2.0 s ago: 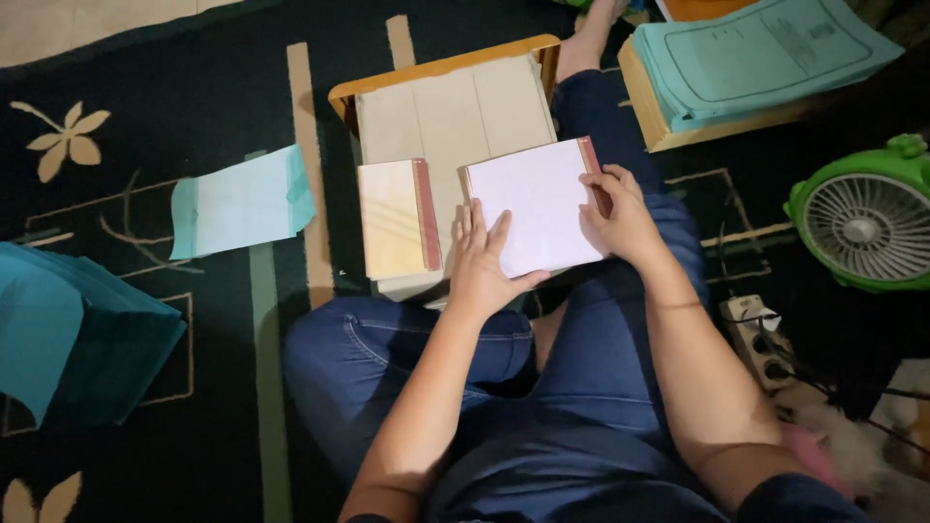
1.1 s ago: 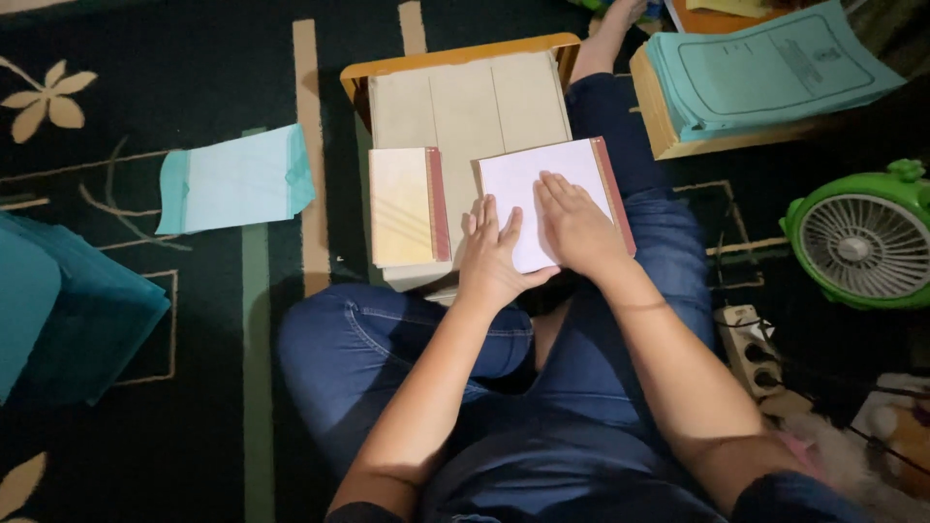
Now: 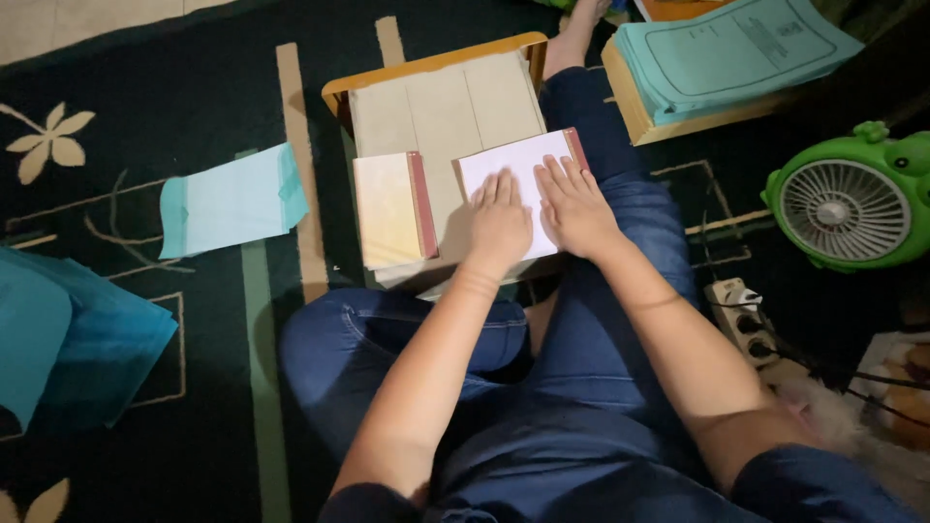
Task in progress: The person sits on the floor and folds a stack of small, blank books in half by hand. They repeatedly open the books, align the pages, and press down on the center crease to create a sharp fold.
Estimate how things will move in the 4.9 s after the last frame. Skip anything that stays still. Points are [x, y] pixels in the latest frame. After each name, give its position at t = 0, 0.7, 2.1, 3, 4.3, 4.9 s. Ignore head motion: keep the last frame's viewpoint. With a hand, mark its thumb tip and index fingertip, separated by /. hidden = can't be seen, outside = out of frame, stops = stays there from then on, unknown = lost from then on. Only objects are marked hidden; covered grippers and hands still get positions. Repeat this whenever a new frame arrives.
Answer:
stack of unfolded white cards with maroon edges: [525, 199] [525, 199] [527, 176] [533, 172] [530, 188] [530, 188]
left hand: [529, 210]/[513, 179] [510, 218]/[492, 185] [479, 181]/[459, 164] [494, 202]/[474, 188] [496, 193]/[492, 164] [399, 228]/[340, 208]
right hand: [544, 204]/[538, 170] [522, 207]/[519, 174] [591, 161]/[594, 144] [581, 183]/[589, 141] [516, 187]/[505, 157] [473, 214]/[462, 186]

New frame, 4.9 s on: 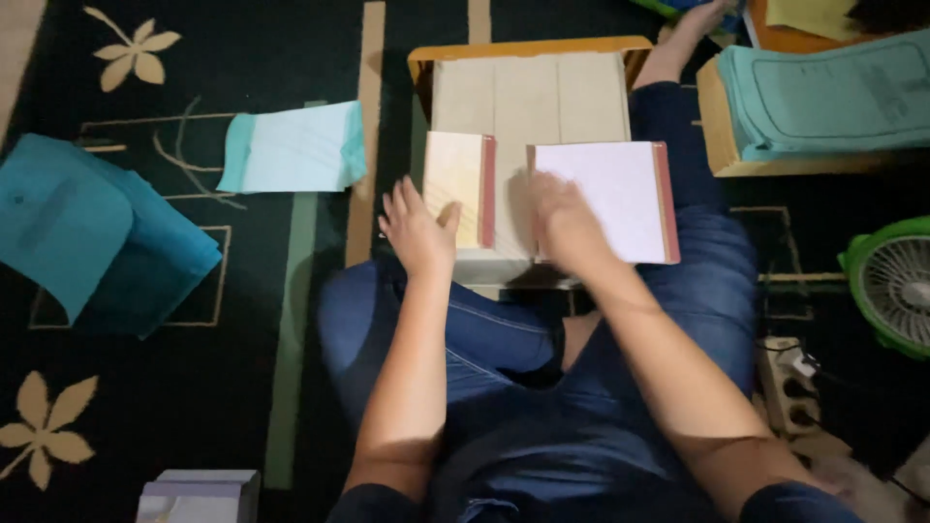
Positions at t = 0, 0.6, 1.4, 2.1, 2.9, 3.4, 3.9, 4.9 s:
cream folded card with maroon edge and white inside: [459, 189] [470, 164] [611, 182] [604, 198] [602, 199] stops
left hand: [458, 212]/[405, 181] [436, 201]/[424, 182] [556, 224]/[550, 214] [577, 274]/[567, 215] stops
right hand: [536, 214]/[531, 184] [504, 210]/[522, 168] [673, 198]/[681, 174] [658, 210]/[675, 181] [656, 213]/[672, 185] [658, 219]/[670, 190] [658, 219]/[676, 189] [589, 226]/[582, 188]

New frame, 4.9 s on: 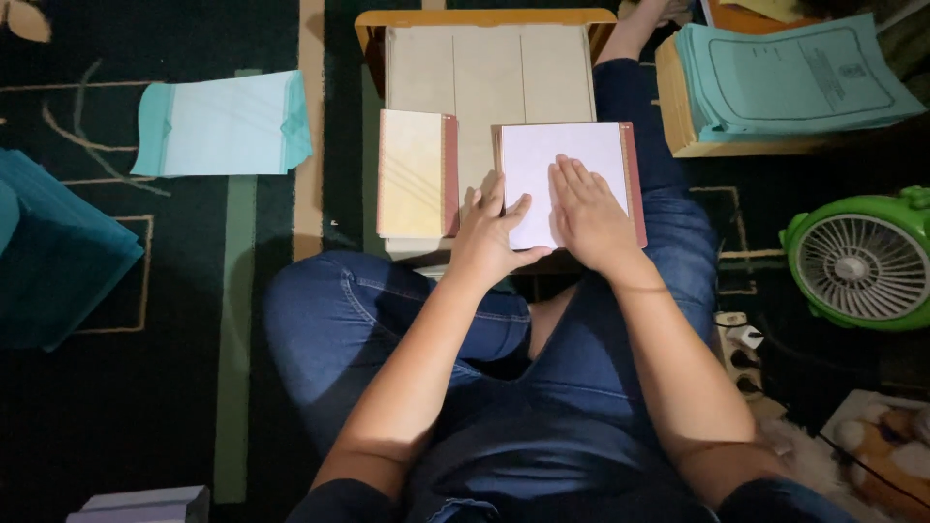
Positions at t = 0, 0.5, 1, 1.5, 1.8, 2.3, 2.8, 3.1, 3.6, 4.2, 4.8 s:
cream folded card with maroon edge and white inside: [417, 174] [417, 174] [417, 174] [417, 174] [417, 174] [417, 174] [421, 157] [457, 157] [588, 151] [577, 175] [572, 177]
left hand: [550, 255]/[531, 197] [554, 259]/[533, 197] [543, 228]/[536, 189] [570, 191]/[565, 154] [571, 180]/[564, 140] [407, 201]/[380, 170] [387, 199]/[383, 195] [435, 220]/[417, 192] [548, 193]/[529, 181] [529, 213]/[514, 173] [559, 251]/[543, 191]
right hand: [559, 209]/[552, 169] [578, 186]/[563, 155] [562, 174]/[553, 139] [584, 187]/[596, 147] [584, 185]/[596, 145] [519, 208]/[507, 170] [433, 232]/[431, 200] [516, 202]/[543, 138] [656, 182]/[666, 178] [627, 198]/[650, 165] [625, 197]/[648, 163]

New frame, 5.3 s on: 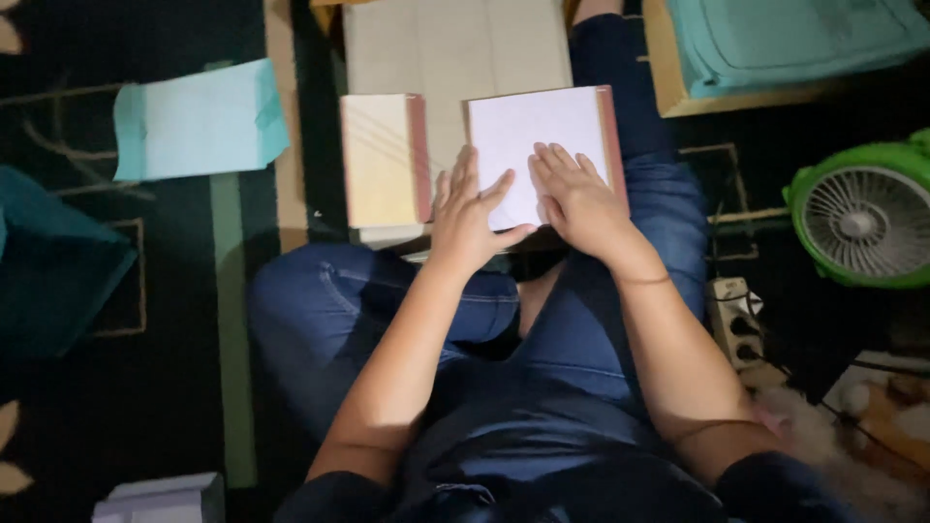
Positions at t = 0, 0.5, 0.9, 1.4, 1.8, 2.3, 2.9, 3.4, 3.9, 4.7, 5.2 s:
cream folded card with maroon edge and white inside: [385, 160] [385, 160] [385, 160] [385, 160] [385, 160] [385, 160] [385, 160] [386, 156] [425, 137] [548, 149] [545, 151]
left hand: [535, 232]/[514, 171] [532, 229]/[513, 173] [532, 230]/[513, 171] [533, 232]/[512, 172] [550, 206]/[519, 173] [540, 183]/[538, 144] [387, 195]/[348, 176] [379, 197]/[341, 174] [390, 184]/[368, 160] [497, 195]/[476, 158] [533, 231]/[505, 166]
right hand: [548, 201]/[531, 161] [524, 165]/[525, 126] [515, 165]/[524, 125] [522, 184]/[524, 142] [559, 203]/[581, 157] [561, 198]/[580, 154] [413, 234]/[414, 185] [408, 239]/[408, 191] [455, 176]/[474, 126] [608, 165]/[617, 160] [611, 167]/[619, 159]

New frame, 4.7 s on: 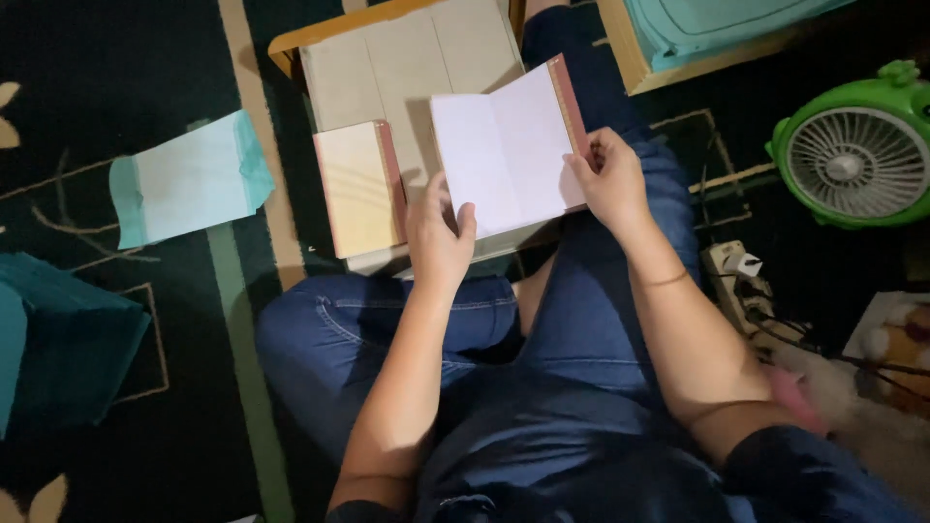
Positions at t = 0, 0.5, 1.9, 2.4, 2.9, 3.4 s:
left hand: [467, 206]/[441, 174] [509, 234]/[471, 177] [508, 232]/[483, 187] [509, 232]/[481, 187] [509, 234]/[482, 189] [501, 213]/[483, 189]
right hand: [573, 157]/[582, 150] [577, 158]/[585, 149] [507, 190]/[489, 154] [478, 154]/[480, 115] [478, 162]/[483, 122] [536, 171]/[520, 151]

